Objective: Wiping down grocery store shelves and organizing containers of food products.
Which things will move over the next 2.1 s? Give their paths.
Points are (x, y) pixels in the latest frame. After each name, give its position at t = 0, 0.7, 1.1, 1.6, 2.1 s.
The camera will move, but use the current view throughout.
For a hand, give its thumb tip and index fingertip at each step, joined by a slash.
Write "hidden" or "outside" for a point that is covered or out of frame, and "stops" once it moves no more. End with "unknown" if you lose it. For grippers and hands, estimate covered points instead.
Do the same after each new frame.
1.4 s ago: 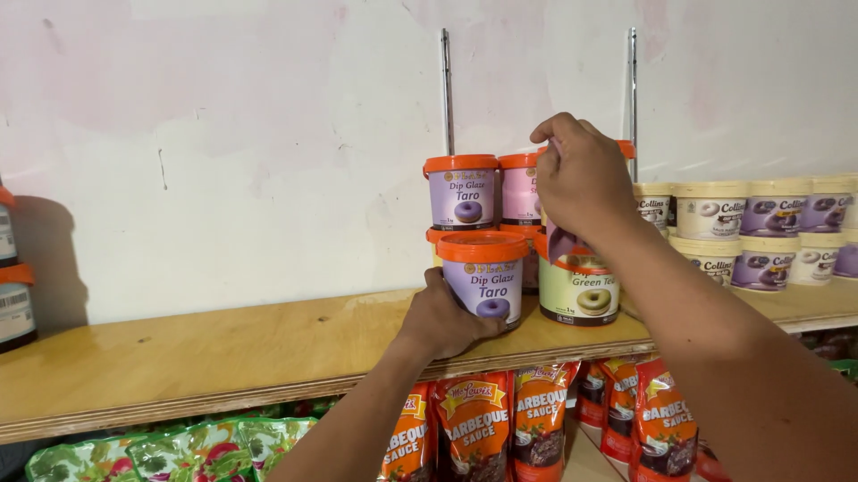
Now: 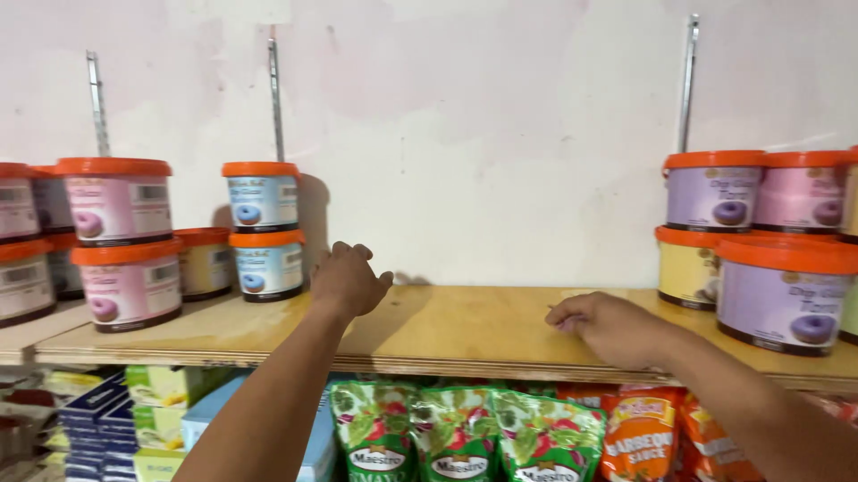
blue blueberry glaze tub with orange lid: (263, 197) (296, 193) (299, 199) (317, 164) (545, 171)
pink wiping cloth: (567, 323) (390, 319) (385, 323) (420, 298) (565, 327)
left hand: (390, 278)/(366, 258) (293, 215)/(218, 168) (301, 209)/(237, 160) (329, 168)/(247, 123) (599, 182)/(511, 116)
right hand: (568, 325)/(557, 322) (368, 327)/(388, 312) (357, 332)/(383, 318) (406, 296)/(426, 309) (576, 306)/(590, 300)

